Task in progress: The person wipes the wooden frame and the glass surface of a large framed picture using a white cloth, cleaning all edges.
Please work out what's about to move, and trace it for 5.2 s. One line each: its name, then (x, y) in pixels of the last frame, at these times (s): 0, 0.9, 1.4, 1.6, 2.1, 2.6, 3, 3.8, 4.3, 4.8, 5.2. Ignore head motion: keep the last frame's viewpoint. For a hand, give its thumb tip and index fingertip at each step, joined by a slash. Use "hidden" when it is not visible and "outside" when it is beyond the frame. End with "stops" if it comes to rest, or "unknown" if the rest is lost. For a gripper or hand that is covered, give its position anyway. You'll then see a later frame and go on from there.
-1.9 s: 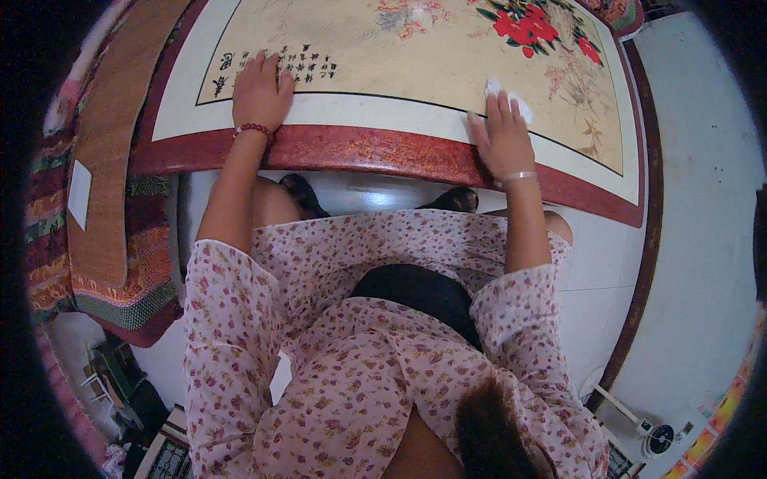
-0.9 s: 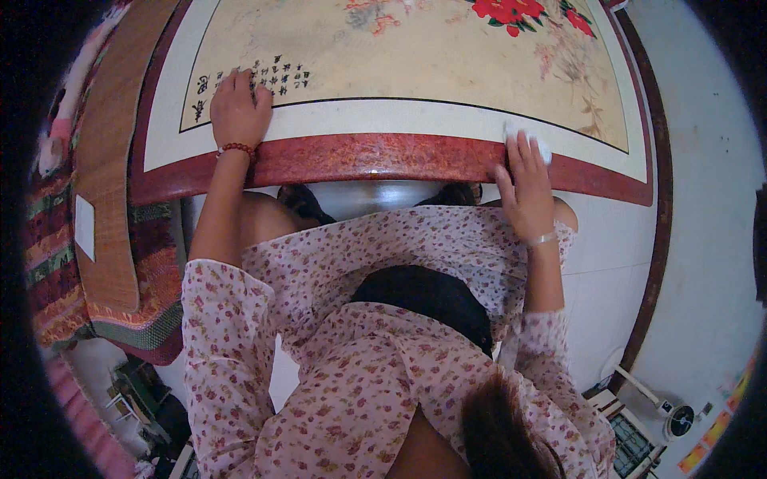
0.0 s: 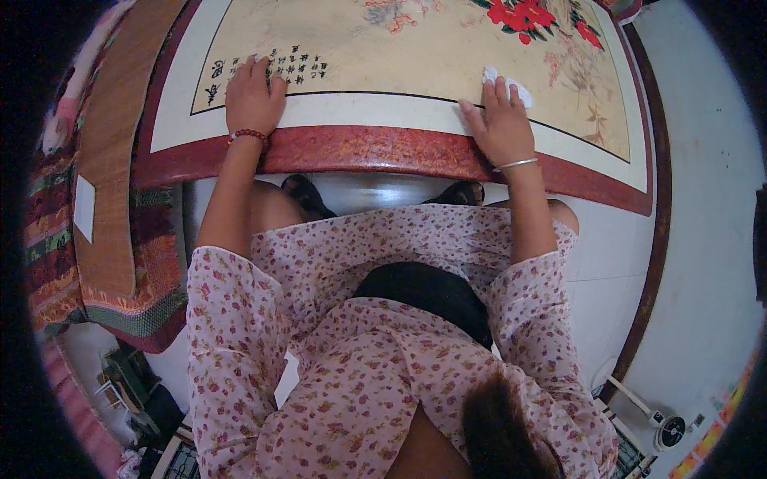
white cloth: (506, 89) (475, 156) (442, 113) (450, 151) (412, 131) (375, 89) (375, 119) (368, 103) (365, 86) (418, 130) (431, 133)
right hand: (464, 113)/(492, 86) (438, 202)/(458, 156) (408, 163)/(431, 120) (407, 205)/(429, 153) (376, 192)/(397, 136) (344, 147)/(359, 101) (351, 178)/(356, 124) (339, 172)/(349, 117) (327, 152)/(345, 96) (378, 191)/(400, 133) (396, 195)/(416, 139)

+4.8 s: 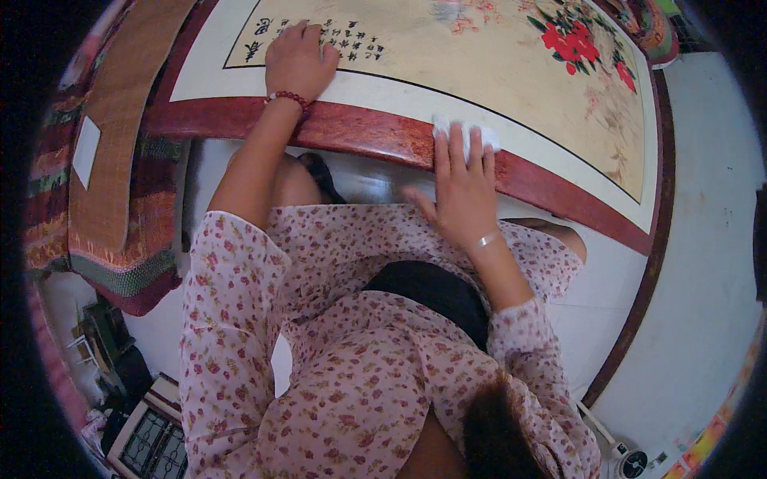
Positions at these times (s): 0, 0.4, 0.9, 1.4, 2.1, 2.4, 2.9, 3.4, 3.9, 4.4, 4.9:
white cloth: (465, 133) (477, 139) (476, 93) (492, 112) (513, 96) (515, 166) (494, 140) (489, 113) (498, 97) (607, 175) (388, 116)
right hand: (412, 184)/(446, 131) (430, 191)/(461, 141) (429, 133)/(458, 94) (442, 156)/(476, 114) (475, 130)/(500, 97) (464, 211)/(499, 163) (444, 181)/(481, 138) (440, 152)/(475, 114) (447, 129)/(480, 97) (581, 178)/(594, 166) (370, 166)/(377, 125)

